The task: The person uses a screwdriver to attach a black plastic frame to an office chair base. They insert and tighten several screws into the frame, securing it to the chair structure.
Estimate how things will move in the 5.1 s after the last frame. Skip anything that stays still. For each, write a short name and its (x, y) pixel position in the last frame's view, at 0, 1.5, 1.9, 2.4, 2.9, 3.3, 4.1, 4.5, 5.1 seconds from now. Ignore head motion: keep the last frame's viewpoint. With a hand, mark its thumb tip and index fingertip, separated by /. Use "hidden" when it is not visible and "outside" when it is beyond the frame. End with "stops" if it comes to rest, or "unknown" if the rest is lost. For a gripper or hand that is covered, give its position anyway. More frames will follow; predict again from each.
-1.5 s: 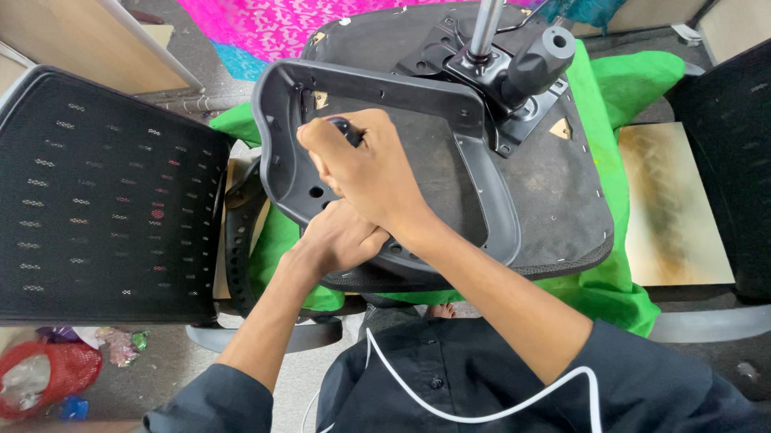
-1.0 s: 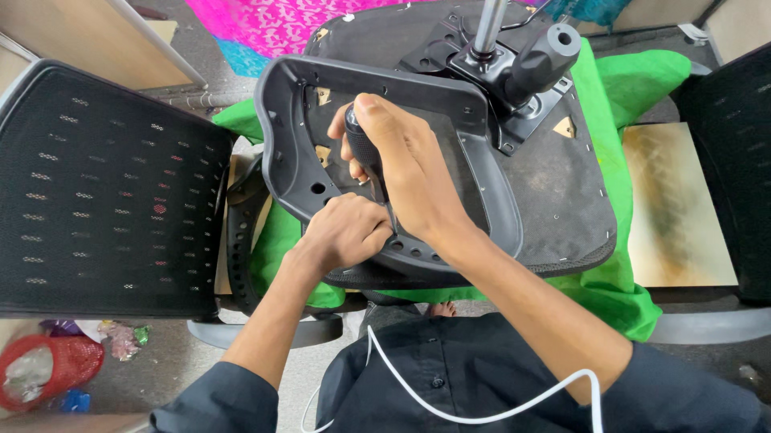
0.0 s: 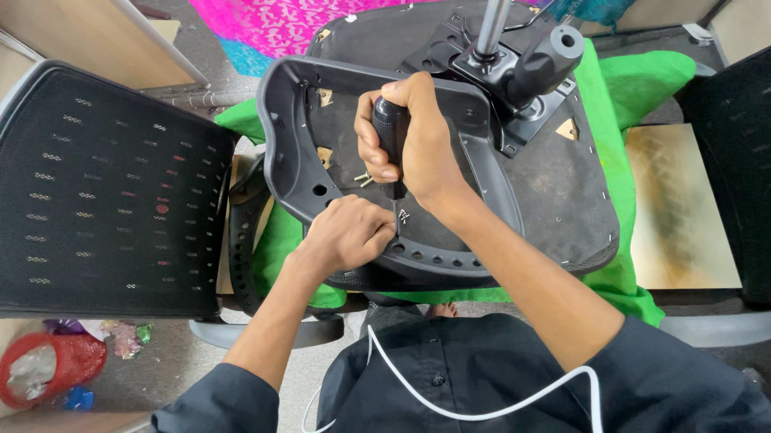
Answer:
black-handled screwdriver: (393, 156) (380, 160) (375, 154) (378, 170) (386, 166) (375, 168) (385, 167) (374, 177) (370, 190)
right hand: (393, 80)/(380, 133) (359, 91)/(371, 158) (374, 91)/(364, 147) (369, 102)/(338, 128) (355, 96)/(369, 164) (354, 100)/(340, 136) (381, 95)/(348, 124) (356, 117)/(340, 146) (339, 153)/(343, 192)

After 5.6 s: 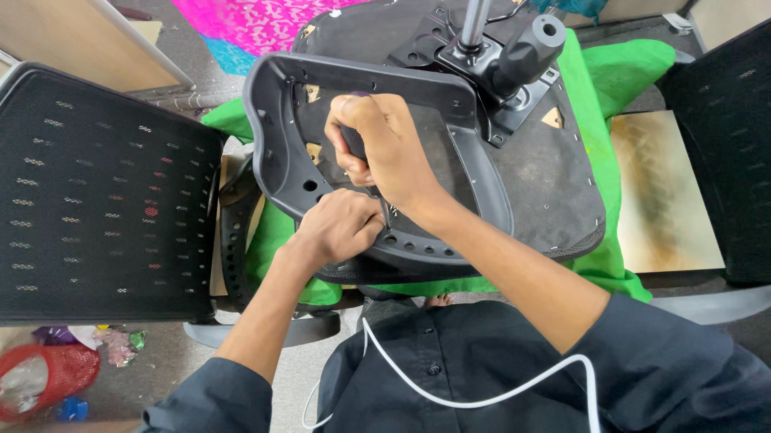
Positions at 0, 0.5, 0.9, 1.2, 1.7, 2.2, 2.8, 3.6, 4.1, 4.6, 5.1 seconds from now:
black-handled screwdriver: (358, 149) (433, 145) (518, 167) (547, 172) (580, 228) (540, 248) (479, 233) (403, 229) (395, 237) (397, 236) (377, 247)
black plastic armrest frame: (301, 188) (302, 186) (306, 182) (341, 202) (337, 206) (335, 216) (279, 210) (277, 218) (272, 219) (270, 218) (248, 230)
black plastic armrest frame: (234, 238) (234, 238) (234, 238) (234, 238) (234, 238) (234, 238) (234, 238) (225, 222) (210, 225) (207, 226) (201, 229)
left hand: (375, 223)/(366, 227) (382, 217)/(381, 218) (379, 202)/(381, 205) (352, 194)/(347, 170) (344, 208)/(276, 200) (318, 209)/(309, 200) (235, 214)/(249, 195) (274, 273)/(249, 279) (262, 272)/(247, 283) (258, 275)/(245, 280) (255, 281)/(237, 288)
right hand: (344, 100)/(349, 151) (435, 94)/(431, 96) (547, 116)/(541, 117) (597, 112)/(583, 125) (519, 179)/(525, 186) (492, 208)/(505, 217) (458, 212)/(441, 175) (367, 235)/(372, 198) (358, 240)/(364, 200) (360, 240)/(370, 196) (341, 252)/(350, 206)

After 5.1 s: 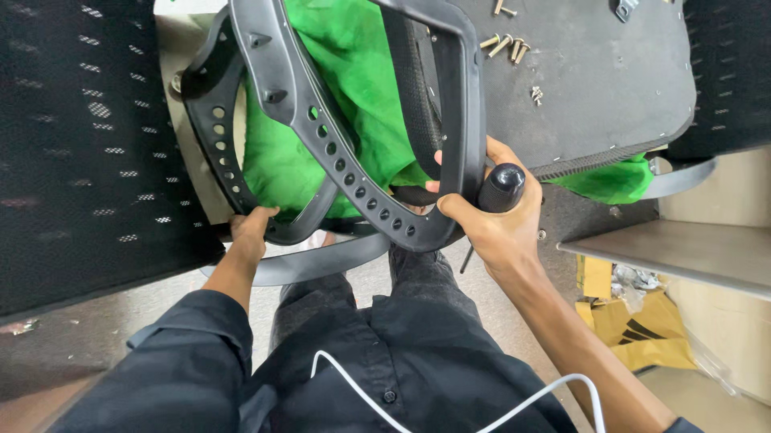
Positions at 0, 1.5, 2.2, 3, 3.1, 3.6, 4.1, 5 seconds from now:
black-handled screwdriver: (498, 198) (434, 207) (446, 226) (553, 227) (592, 232) (725, 237) (769, 225) outside
black plastic armrest frame: (337, 161) (372, 191) (347, 161) (434, 180) stops
black plastic armrest frame: (220, 144) (224, 148) (288, 147) (367, 117) (400, 115) (555, 108) (625, 93) (658, 61)
left hand: (275, 209)/(250, 214) (284, 259)/(252, 257) (321, 253)/(301, 238) (388, 244)/(386, 218) (412, 243)/(410, 219) (523, 244)/(508, 223) (576, 229)/(555, 199) (609, 206)/(578, 166)
right hand: (445, 200)/(461, 137) (423, 176)/(428, 164) (439, 195)/(433, 187) (553, 207)/(507, 146) (600, 212)/(544, 140) (715, 194)/(687, 136) outside/(736, 124) outside/(756, 106)

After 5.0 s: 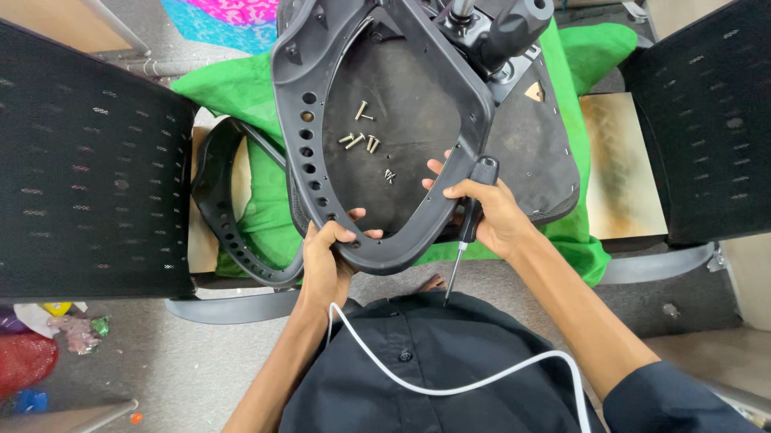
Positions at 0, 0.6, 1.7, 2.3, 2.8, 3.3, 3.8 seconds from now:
black-handled screwdriver: (470, 221) (473, 221) (479, 208) (482, 203) stops
left hand: (346, 234)/(340, 208) (351, 234)/(345, 203) (351, 227)/(347, 221) (358, 229)/(349, 219) (357, 218)/(341, 246) (397, 209)/(371, 207) (396, 227)/(367, 229)
right hand: (452, 194)/(446, 155) (455, 194)/(456, 153) (457, 186)/(447, 155) (454, 177)/(458, 166) (453, 172)/(454, 167) (454, 169)/(455, 162) (455, 166)/(458, 161)

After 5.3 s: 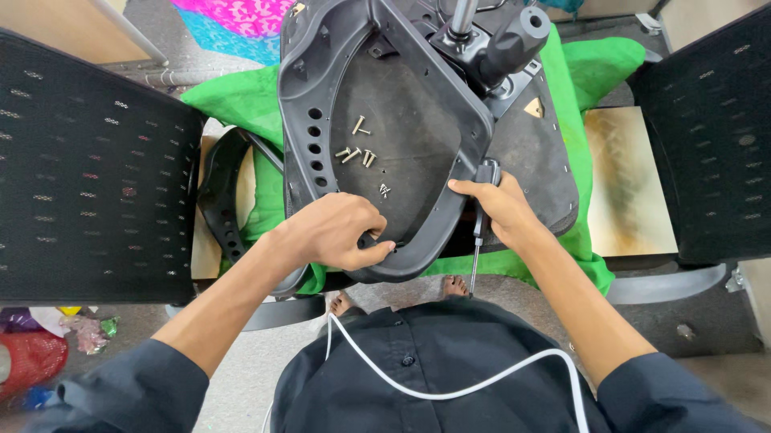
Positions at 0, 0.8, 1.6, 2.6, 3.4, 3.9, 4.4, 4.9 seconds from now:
black-handled screwdriver: (482, 216) (435, 206) (398, 212) (483, 195) (472, 201) (497, 155) (501, 135) (501, 134)
black plastic armrest frame: (314, 156) (307, 160) (301, 163) stops
small metal screw: hidden hidden hidden hidden hidden (371, 175) (385, 156) (387, 154)
left hand: (386, 249)/(364, 240) (378, 248)/(365, 247) (377, 254)/(357, 253) (376, 200)/(376, 197) (370, 190)/(369, 189) (375, 162)/(374, 162) (377, 157)/(388, 160) (380, 157)/(391, 157)
right hand: (454, 183)/(459, 177) (370, 182)/(371, 184) (327, 195)/(341, 194) (433, 168)/(440, 148) (460, 155)/(454, 142) (541, 101)/(529, 96) (565, 115)/(559, 110) (562, 116)/(563, 104)

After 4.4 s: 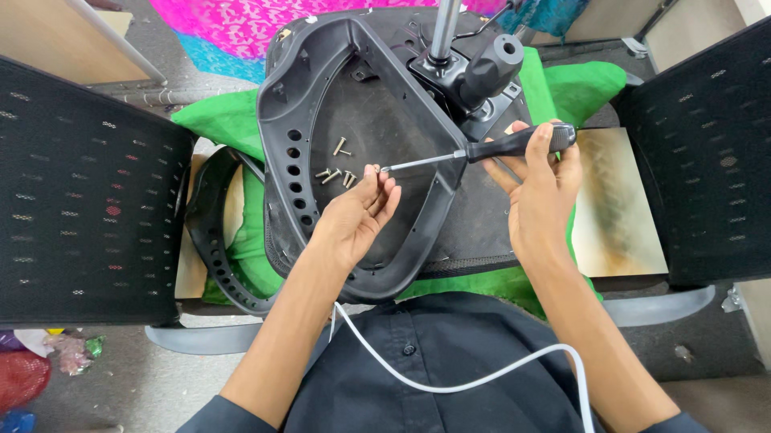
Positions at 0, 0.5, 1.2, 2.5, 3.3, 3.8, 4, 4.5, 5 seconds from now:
black-handled screwdriver: (488, 149) (488, 149) (488, 147) (499, 130) (487, 133) (478, 128) (471, 127) (459, 126) (455, 126)
small metal screw: (378, 170) (380, 168) (380, 163) (435, 189) (432, 195) (431, 195) hidden hidden hidden
left hand: (371, 170)/(381, 173) (373, 170)/(383, 171) (375, 167)/(384, 166) (418, 235)/(415, 210) (414, 241)/(410, 215) (426, 227)/(410, 213) (426, 222)/(413, 204) (427, 221)/(421, 209) (428, 216)/(427, 212)
right hand: (546, 130)/(541, 126) (543, 131)/(545, 121) (542, 132)/(552, 118) (506, 111)/(539, 71) (479, 121)/(513, 81) (463, 138)/(481, 94) (462, 144)/(472, 90) (444, 148)/(462, 104) (434, 153)/(453, 111)

